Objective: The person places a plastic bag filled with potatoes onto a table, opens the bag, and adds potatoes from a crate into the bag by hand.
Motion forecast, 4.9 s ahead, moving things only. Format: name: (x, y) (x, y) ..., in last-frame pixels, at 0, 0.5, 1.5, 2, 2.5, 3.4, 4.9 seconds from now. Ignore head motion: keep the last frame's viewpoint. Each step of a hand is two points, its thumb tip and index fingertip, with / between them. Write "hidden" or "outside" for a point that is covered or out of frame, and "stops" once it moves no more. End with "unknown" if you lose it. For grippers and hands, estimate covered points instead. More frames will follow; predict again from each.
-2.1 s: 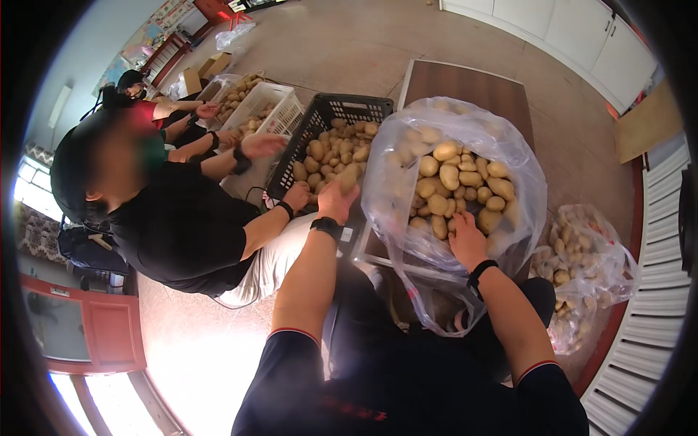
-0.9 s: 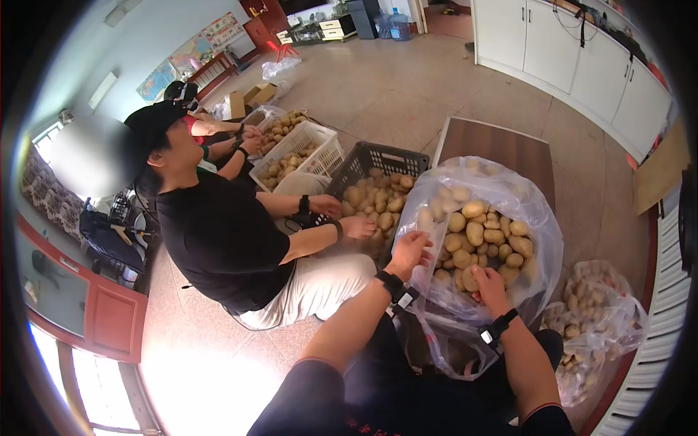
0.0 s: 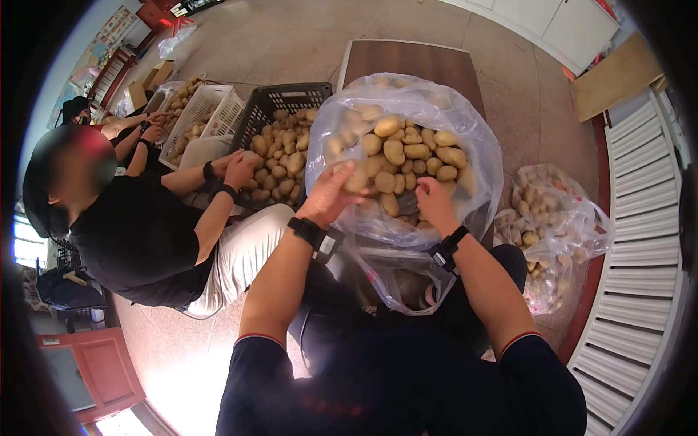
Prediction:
oval tan potato: (356, 177) (294, 167) (279, 180) (275, 179) hidden hidden hidden
oval yellow potato: (389, 204) (389, 204) (389, 204) (392, 205) (398, 198) (375, 203) (278, 176)
left hand: (350, 162)/(359, 166) (283, 161)/(293, 162) (287, 180)/(282, 174) (289, 185)/(279, 182) (295, 165)/(297, 166) (377, 189)/(379, 193) (283, 180)/(279, 174)
right hand: (418, 187)/(419, 182) (399, 217)/(390, 204) (403, 213)/(399, 197) (396, 213)/(399, 193) (399, 204)/(405, 189) (389, 202)/(386, 205) (406, 228)/(407, 212)

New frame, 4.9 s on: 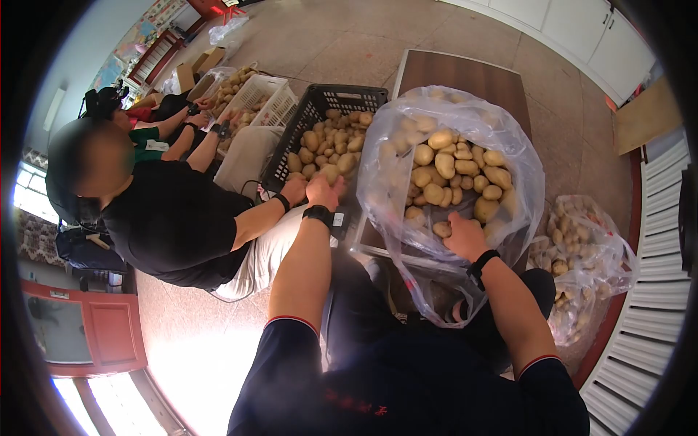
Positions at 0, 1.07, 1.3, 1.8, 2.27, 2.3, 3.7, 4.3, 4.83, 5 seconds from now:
oval tan potato: (443, 229) (432, 212) (432, 216) (422, 202) (381, 164) (375, 163) (328, 173) hidden hidden hidden
oval yellow potato: hidden hidden hidden hidden hidden hidden (443, 225) (443, 225) (433, 213) (428, 218)
left hand: (333, 178)/(329, 172) (428, 197)/(424, 193) (440, 216)/(437, 210) (433, 204)/(431, 201) (377, 162)/(382, 157) (372, 161)/(376, 155) (338, 175)/(330, 169) (335, 166)/(335, 164) (416, 191)/(416, 192) (433, 204)/(434, 208)
right hand: (448, 241)/(451, 226) (443, 206)/(438, 216) (445, 206)/(437, 220) (455, 206)/(456, 203) (479, 207)/(496, 199) (479, 207)/(496, 200) (454, 238)/(453, 223) (451, 227)/(456, 215) (441, 213)/(433, 213) (441, 211)/(431, 218)

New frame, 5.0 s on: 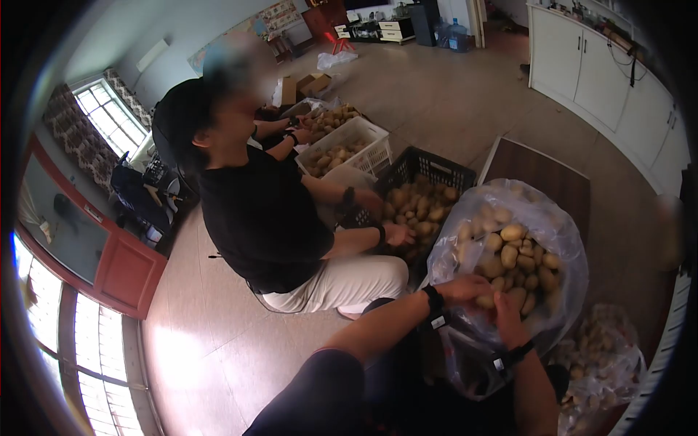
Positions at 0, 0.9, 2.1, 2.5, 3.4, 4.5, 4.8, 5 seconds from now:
oval yellow potato: (485, 299) (425, 234) hidden hidden hidden hidden hidden hidden
small tan potato: hidden hidden hidden (504, 299) (476, 278) (412, 238) hidden hidden
left hand: (494, 288)/(492, 291) (430, 239)/(427, 227) (406, 239)/(403, 230) (443, 233)/(446, 233) (485, 270)/(487, 272) (423, 240)/(418, 242) stops
right hand: (498, 295)/(487, 299) (481, 311)/(478, 300) (489, 310)/(491, 300) (506, 287)/(501, 287) (496, 304)/(500, 296) (492, 328)/(498, 311) stops

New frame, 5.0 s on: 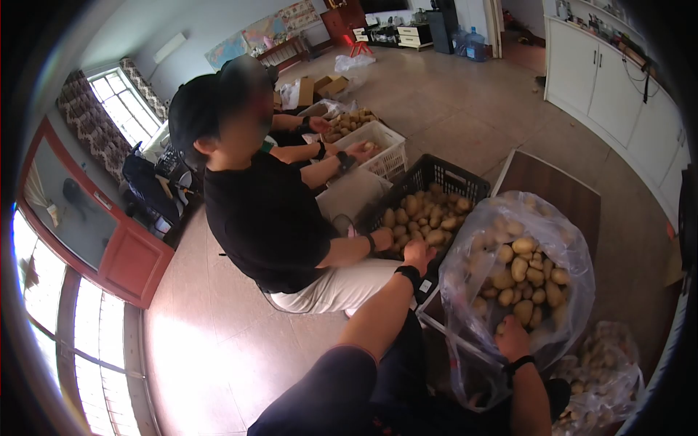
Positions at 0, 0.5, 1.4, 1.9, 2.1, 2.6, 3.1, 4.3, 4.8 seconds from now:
round yellow potato: (503, 328) (511, 322) (505, 307) (492, 307) (487, 301) (471, 265) (439, 247) hidden hidden
left hand: (436, 246)/(427, 247) (429, 254)/(422, 251) (479, 266)/(479, 269) (501, 301)/(498, 302) (500, 292)/(496, 298) (476, 249)/(477, 255) (439, 232)/(441, 235) (412, 236)/(412, 236) (455, 244)/(454, 242)
right hand: (499, 336)/(506, 322) (504, 329)/(515, 311) (502, 314)/(508, 299) (492, 313)/(496, 305) (503, 312)/(505, 309) (517, 325)/(523, 324) (521, 328)/(529, 321) (518, 337)/(535, 327) (522, 324)/(539, 317)

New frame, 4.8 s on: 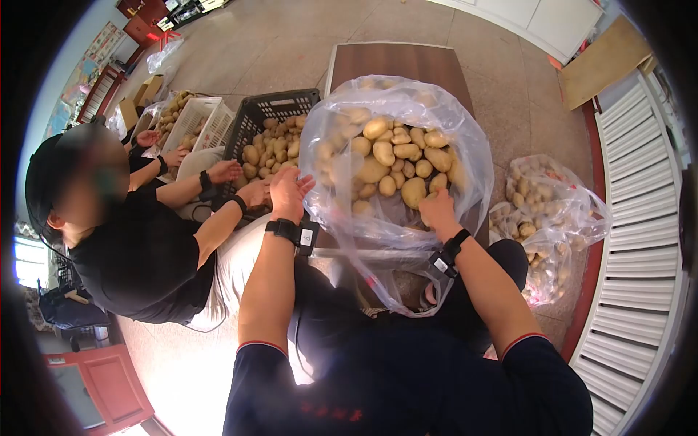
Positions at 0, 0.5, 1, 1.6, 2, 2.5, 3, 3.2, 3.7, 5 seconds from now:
large oval potato: (413, 193) (411, 192) (382, 207) (286, 162) (276, 180) (271, 189) hidden hidden hidden hidden
oval yellow potato: hidden hidden (408, 185) (413, 193) (413, 192) (413, 197) (413, 200) (414, 196) (420, 192) (349, 190)
left hand: (294, 169)/(295, 167) (362, 180)/(362, 180) (382, 196)/(382, 196) (268, 163)/(279, 161) (263, 180)/(269, 181) (283, 198)/(275, 194) (278, 172)/(277, 168) (295, 167)/(294, 164) (328, 170)/(328, 168) (343, 178)/(350, 177)
right hand: (421, 205)/(438, 188) (421, 181)/(406, 175) (393, 189)/(387, 200) (417, 204)/(419, 185) (412, 210)/(416, 185) (411, 214)/(415, 191) (412, 215)/(414, 189) (411, 210)/(418, 187) (414, 202)/(427, 179) (415, 187)/(418, 179)

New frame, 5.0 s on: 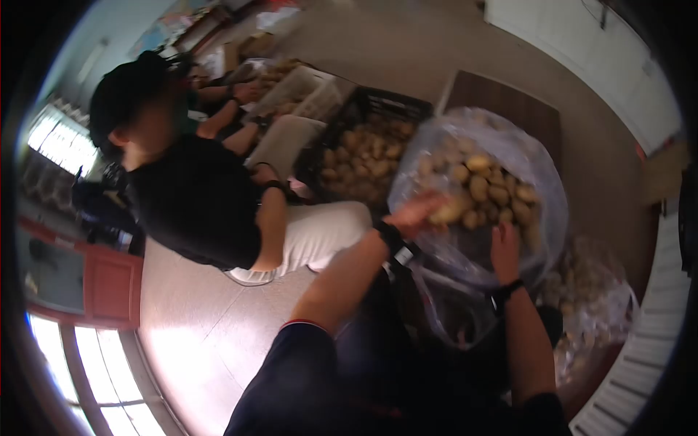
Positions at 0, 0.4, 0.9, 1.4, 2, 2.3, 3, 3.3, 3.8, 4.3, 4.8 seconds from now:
oval yellow potato: (445, 211) (390, 172) (367, 176) hidden hidden hidden hidden hidden hidden hidden hidden
oval tan potato: hidden hidden hidden hidden (483, 230) (467, 232) (417, 175) (379, 170) (365, 176) hidden hidden
left hand: (444, 198)/(448, 199) (392, 169)/(392, 167) (379, 176)/(370, 169) (377, 184)/(364, 185) (447, 193)/(445, 192) (470, 220)/(467, 221) (417, 172)/(418, 170) (378, 167)/(379, 165) (377, 186)/(367, 183) (368, 186)/(362, 189) (380, 176)/(380, 172)
right hand: (497, 230)/(501, 224) (509, 236)/(518, 225) (502, 244)/(514, 229) (493, 250)/(504, 237) (484, 232)/(486, 221) (473, 237)/(470, 220) (501, 229)/(508, 221) (515, 231)/(526, 224) (524, 235)/(534, 227) (521, 238)/(538, 229) (522, 234)/(528, 236)

